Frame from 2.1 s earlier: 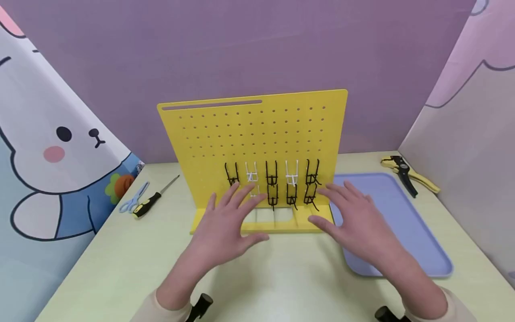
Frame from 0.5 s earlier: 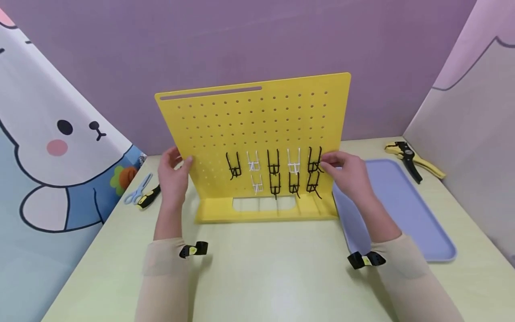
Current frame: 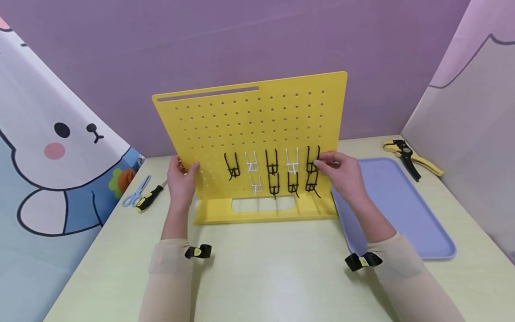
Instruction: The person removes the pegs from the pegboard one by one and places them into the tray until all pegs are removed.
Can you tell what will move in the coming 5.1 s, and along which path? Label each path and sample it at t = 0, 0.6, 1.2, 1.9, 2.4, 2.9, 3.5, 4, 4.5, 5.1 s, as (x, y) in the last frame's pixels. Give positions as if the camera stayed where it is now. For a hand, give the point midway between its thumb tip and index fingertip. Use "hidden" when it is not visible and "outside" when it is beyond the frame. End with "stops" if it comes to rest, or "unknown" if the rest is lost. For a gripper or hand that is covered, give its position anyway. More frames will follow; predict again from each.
black wire peg hook: (312, 162) (313, 163) (313, 162) (317, 164) (342, 178) (348, 190) stops
left hand: (190, 159) (192, 165) (193, 168) stops
right hand: (316, 160) (316, 162) (316, 161) (318, 163) (344, 178) (349, 190) (346, 195) (345, 195) (354, 190) (344, 162)

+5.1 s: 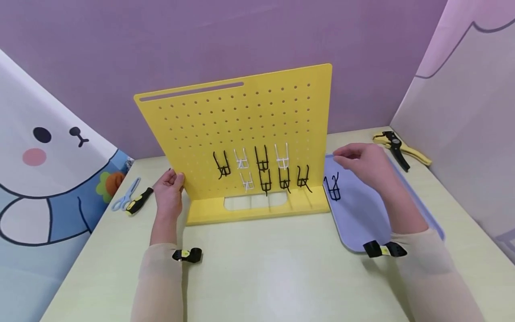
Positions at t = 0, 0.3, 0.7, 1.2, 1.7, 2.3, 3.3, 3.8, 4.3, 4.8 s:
white wire peg hook: (282, 158) (282, 158) (282, 158) (283, 161) (283, 161) (289, 161) (321, 170) (340, 174) (349, 176) (349, 188)
right hand: (333, 156) (313, 157) (292, 158) (286, 159) (285, 159) (291, 159) (326, 168) (345, 172) (353, 175) (352, 186)

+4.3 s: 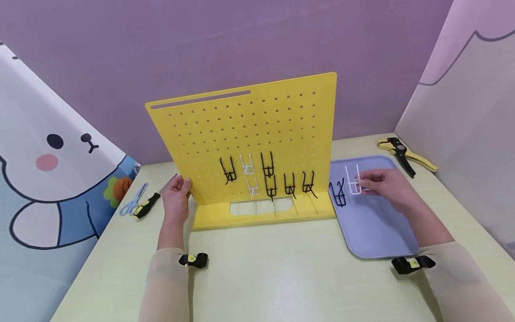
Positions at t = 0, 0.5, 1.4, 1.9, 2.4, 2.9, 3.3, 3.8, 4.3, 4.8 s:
white wire peg hook: (354, 182) (355, 193) (349, 194) stops
right hand: (358, 180) (358, 192) (354, 194) (355, 193) (367, 167) (349, 152) (321, 155) (292, 162) (280, 167) (273, 169)

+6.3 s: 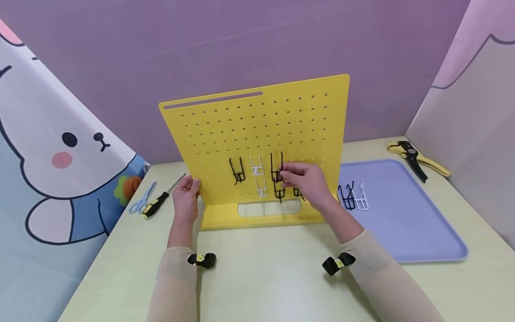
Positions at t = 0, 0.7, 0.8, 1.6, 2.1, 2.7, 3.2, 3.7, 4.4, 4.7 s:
black wire peg hook: (277, 169) (314, 169) (317, 171) (345, 173) (360, 172) (373, 178) (374, 186) (374, 197) stops
right hand: (279, 170) (316, 172) (320, 173) (346, 174) (362, 175) (376, 178) (378, 186) (378, 196) (377, 200) (376, 200)

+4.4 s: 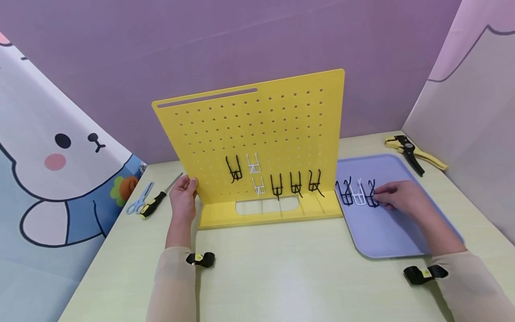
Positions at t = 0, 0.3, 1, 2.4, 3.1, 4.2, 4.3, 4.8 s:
right hand: (374, 195) (374, 195) (380, 176) (302, 158) (273, 164) (254, 166) stops

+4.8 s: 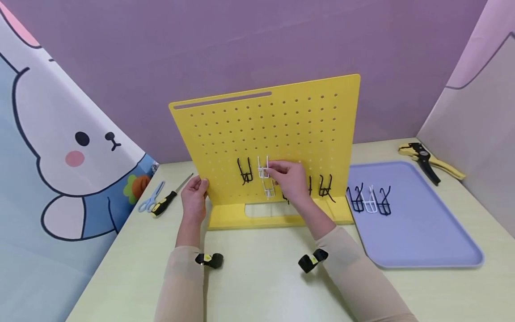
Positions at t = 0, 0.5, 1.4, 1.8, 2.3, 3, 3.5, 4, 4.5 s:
white wire peg hook: (263, 169) (263, 169) (265, 169) (265, 170) (263, 171) (283, 172) (324, 174) (359, 176) (386, 176)
right hand: (264, 167) (264, 167) (263, 167) (264, 167) (263, 167) (284, 169) (325, 171) (358, 173) (388, 172)

